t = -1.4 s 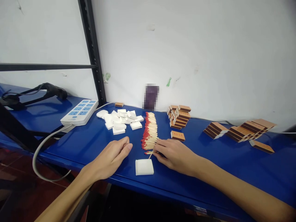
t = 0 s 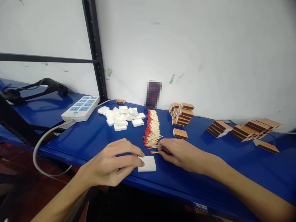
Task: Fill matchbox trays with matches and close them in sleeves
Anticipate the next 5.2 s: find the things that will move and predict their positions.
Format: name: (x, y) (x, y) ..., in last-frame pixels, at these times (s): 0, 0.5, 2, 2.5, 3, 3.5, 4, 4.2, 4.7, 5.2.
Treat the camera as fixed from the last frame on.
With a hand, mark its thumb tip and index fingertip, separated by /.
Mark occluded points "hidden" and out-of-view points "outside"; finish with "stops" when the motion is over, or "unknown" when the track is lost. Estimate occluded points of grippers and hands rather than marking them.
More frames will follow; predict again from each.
white matchbox tray: (147, 163) (146, 162) (146, 159) (145, 156) (148, 163) (149, 166) (149, 166) (149, 167) (147, 162) (148, 161)
red-tipped match: hidden hidden (153, 147) (155, 148) (154, 150) (152, 151) (153, 151) (153, 151) (149, 160) hidden
left hand: (132, 160)/(143, 166) (143, 170)/(140, 157) (140, 163)/(145, 161) (140, 163)/(147, 162) (143, 172)/(148, 162) (142, 173)/(150, 164) (142, 174)/(149, 165) (141, 174)/(143, 169) (141, 171)/(134, 166) (142, 169)/(143, 166)
right hand: (162, 152)/(165, 156) (159, 156)/(162, 158) (162, 147)/(162, 150) (161, 148)/(161, 148) (162, 150)/(162, 153) (160, 152)/(154, 152) (158, 151)/(158, 154) (158, 152)/(158, 154) (154, 162)/(155, 162) (158, 154)/(156, 154)

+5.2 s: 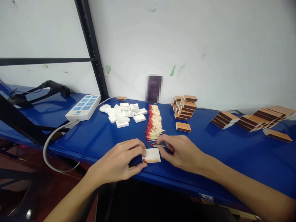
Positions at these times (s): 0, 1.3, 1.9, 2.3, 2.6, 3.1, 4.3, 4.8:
red-tipped match: hidden hidden hidden hidden hidden hidden (154, 147) (149, 152)
left hand: (145, 163)/(146, 160) (145, 163)/(147, 158) (144, 163)/(152, 160) (145, 162)/(153, 155) (143, 160)/(144, 151) (146, 161)/(148, 158) (144, 162)/(151, 156) (144, 163)/(145, 152)
right hand: (160, 148)/(159, 148) (159, 143)/(156, 143) (158, 143)/(158, 146) (157, 143)/(158, 145) (157, 146)/(157, 147) (158, 141)/(157, 141) (160, 145)/(161, 148) (155, 151)/(156, 153)

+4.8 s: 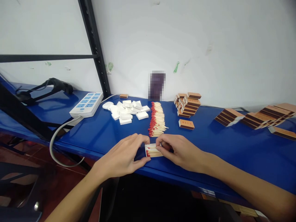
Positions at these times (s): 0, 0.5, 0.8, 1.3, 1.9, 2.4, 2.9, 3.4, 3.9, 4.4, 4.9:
red-tipped match: hidden hidden hidden (155, 138) (157, 139) (158, 141) (152, 148) hidden hidden hidden hidden
left hand: (148, 158)/(149, 147) (149, 158)/(152, 152) (149, 158)/(152, 152) (149, 158)/(151, 154) (148, 157)/(147, 148) (148, 157)/(148, 149) (148, 158)/(149, 147) (149, 157)/(152, 153) (149, 157)/(152, 152) (149, 158)/(152, 152) (148, 157)/(148, 148)
right hand: (159, 147)/(160, 149) (162, 138)/(162, 139) (161, 138)/(158, 138) (161, 139)/(159, 141) (163, 138)/(165, 141) (164, 141)/(167, 145) (159, 148)/(159, 151) (163, 137)/(162, 138) (162, 137)/(158, 139) (162, 138)/(161, 141) (163, 139)/(165, 142)

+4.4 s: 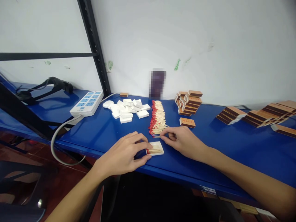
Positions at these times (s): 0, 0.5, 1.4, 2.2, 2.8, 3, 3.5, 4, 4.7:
red-tipped match: hidden hidden hidden (157, 135) (157, 138) (158, 138) (157, 141) hidden hidden

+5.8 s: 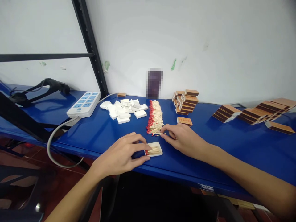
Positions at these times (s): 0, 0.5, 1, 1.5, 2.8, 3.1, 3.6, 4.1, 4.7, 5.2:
red-tipped match: (158, 134) (157, 136) (154, 146) (152, 148) hidden hidden hidden hidden hidden hidden
left hand: (148, 157)/(152, 152) (149, 158)/(153, 150) (148, 157)/(150, 143) (148, 158)/(154, 151) (149, 157)/(153, 149) (149, 157)/(153, 149) (148, 157)/(153, 150) (148, 158)/(155, 148) (146, 153)/(151, 135) (146, 152)/(153, 144)
right hand: (162, 134)/(162, 137) (164, 134)/(164, 138) (160, 143)/(162, 147) (153, 146)/(159, 152) (158, 137)/(155, 137) (159, 136)/(159, 136) (161, 135)/(162, 139) (160, 142)/(160, 143) (163, 136)/(165, 139) (162, 136)/(164, 138)

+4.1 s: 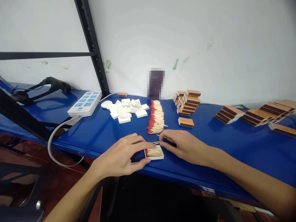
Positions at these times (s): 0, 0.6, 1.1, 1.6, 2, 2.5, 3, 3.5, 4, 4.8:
white matchbox tray: (154, 152) (151, 146) (152, 145) (154, 149) stops
red-tipped match: (156, 142) (159, 137) hidden hidden hidden hidden hidden hidden hidden hidden
red-tipped match: hidden hidden (159, 135) (155, 137) (154, 135) (155, 137) (156, 138) (156, 138) (156, 141) (160, 139)
left hand: (149, 159)/(156, 149) (147, 154)/(152, 136) (146, 153)/(154, 145) (148, 155)/(154, 149) (150, 156)/(154, 147) (150, 158)/(153, 149) (149, 158)/(153, 148) (149, 156)/(155, 148) (149, 159)/(155, 148) (149, 158)/(152, 144)
right hand: (161, 143)/(161, 143) (164, 137)/(166, 140) (163, 137)/(165, 139) (161, 136)/(160, 138) (159, 133)/(157, 132) (160, 134)/(160, 136) (162, 137)/(160, 137) (161, 137)/(159, 137) (162, 140)/(163, 142) (166, 137)/(167, 141)

